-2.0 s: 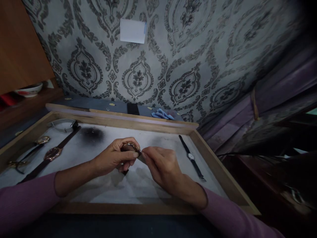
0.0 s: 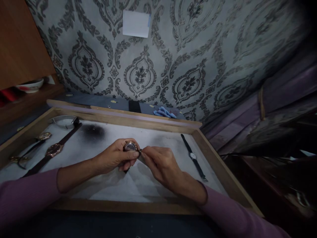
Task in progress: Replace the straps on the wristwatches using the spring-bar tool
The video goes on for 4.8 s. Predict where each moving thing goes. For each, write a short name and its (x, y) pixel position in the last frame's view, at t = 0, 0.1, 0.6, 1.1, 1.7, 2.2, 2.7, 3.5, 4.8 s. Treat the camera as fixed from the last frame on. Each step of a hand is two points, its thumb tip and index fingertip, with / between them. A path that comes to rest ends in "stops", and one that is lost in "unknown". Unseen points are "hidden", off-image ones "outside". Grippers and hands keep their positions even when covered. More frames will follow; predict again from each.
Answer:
rose-gold watch case: (131, 147) (131, 147) (131, 147) (130, 147) (130, 146) (129, 144) (130, 142) stops
thin metal spring-bar tool: (142, 151) (141, 152) (142, 151) (141, 151) (142, 151) (150, 143) (149, 141) (145, 148) (147, 146)
left hand: (143, 153)/(138, 154) (144, 153)/(137, 154) (142, 156)/(137, 154) (141, 156)/(137, 154) (141, 155)/(136, 154) (139, 151)/(135, 150) (139, 150)/(136, 147) (141, 151)/(136, 148) (140, 148)/(135, 146)
right hand: (143, 154)/(145, 163) (143, 155)/(145, 163) (144, 155)/(144, 163) (143, 154)/(144, 162) (144, 154)/(143, 161) (151, 146)/(143, 141) (142, 151)/(142, 153) (149, 146)/(141, 145) (151, 147)/(144, 147)

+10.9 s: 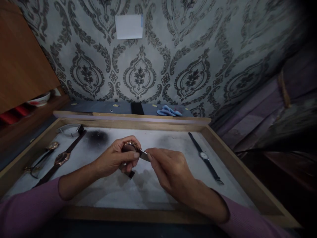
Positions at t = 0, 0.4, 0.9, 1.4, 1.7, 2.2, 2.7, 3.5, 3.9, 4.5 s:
right hand: (151, 157)/(145, 159) (151, 156)/(145, 160) (151, 157)/(145, 161) (150, 156)/(145, 161) (149, 157)/(144, 161) (149, 157)/(145, 164) (149, 158)/(149, 168) (148, 158)/(146, 165) stops

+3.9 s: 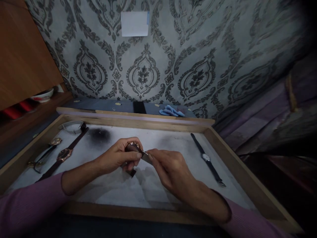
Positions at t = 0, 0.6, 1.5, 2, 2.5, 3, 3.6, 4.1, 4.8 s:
thin metal spring-bar tool: (147, 153) (146, 154) (146, 154) (146, 154) (146, 154) (147, 152) (154, 152) stops
left hand: (143, 156)/(140, 155) (145, 155)/(140, 155) (144, 155)/(139, 155) (146, 156)/(140, 156) (143, 155)/(138, 156) (142, 152)/(136, 152) (140, 152)/(137, 150) (142, 153)/(135, 155) (141, 146)/(137, 153)
right hand: (151, 157)/(148, 166) (151, 158)/(148, 166) (150, 158)/(148, 166) (150, 158)/(145, 162) (149, 157)/(144, 160) (152, 154)/(144, 151) (145, 153)/(142, 155) (143, 153)/(145, 157) (144, 152)/(147, 156)

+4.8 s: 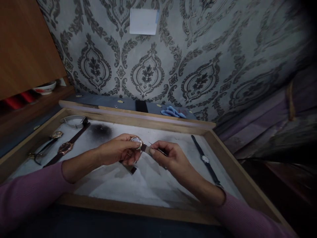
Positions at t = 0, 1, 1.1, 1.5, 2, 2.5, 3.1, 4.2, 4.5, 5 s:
rose-gold watch case: (137, 142) (137, 134) (138, 133) (134, 128) (131, 128) (126, 124) (127, 126) (127, 127) (128, 129) (129, 129)
long brown leather strap: (151, 152) (148, 150) (148, 151) (131, 180) (131, 180) (131, 180) (129, 181) (129, 176) (130, 172) (136, 165)
thin metal spring-bar tool: (157, 148) (159, 150) (158, 151) (150, 154) (146, 168) (139, 167) (132, 167) (134, 166) hidden hidden
left hand: (145, 144)/(140, 150) (144, 141)/(136, 141) (145, 139)/(136, 141) (139, 131)/(137, 132) (134, 131)/(135, 132) (130, 127)/(130, 128) (130, 129)/(130, 130) (130, 129)/(130, 130) (131, 131)/(132, 132) (132, 132)/(132, 133)
right hand: (148, 150)/(150, 154) (146, 150)/(148, 149) (145, 151)/(148, 151) (140, 158)/(142, 158) (135, 171)/(138, 173) (136, 184)/(133, 181) (137, 181)/(135, 182) (139, 179)/(134, 181) (139, 173)/(132, 175) (140, 167)/(135, 169)

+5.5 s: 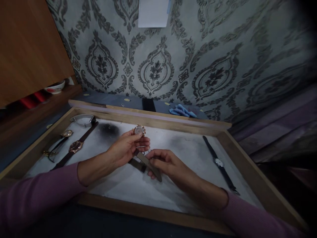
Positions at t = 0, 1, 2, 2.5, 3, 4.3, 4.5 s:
rose-gold watch case: (139, 131) (147, 137) (148, 141) (147, 142) stops
long brown leather strap: (150, 166) (166, 155) (166, 155) (165, 155) stops
left hand: (142, 134)/(144, 133) (151, 138)/(150, 142) (155, 137)/(147, 144) (153, 140)/(148, 146) (154, 142)/(151, 144) stops
right hand: (146, 160)/(146, 161) (159, 146)/(161, 154) (160, 149)/(162, 156) (159, 149)/(161, 157) (159, 149)/(162, 156) (156, 151)/(161, 155) (157, 151)/(160, 155)

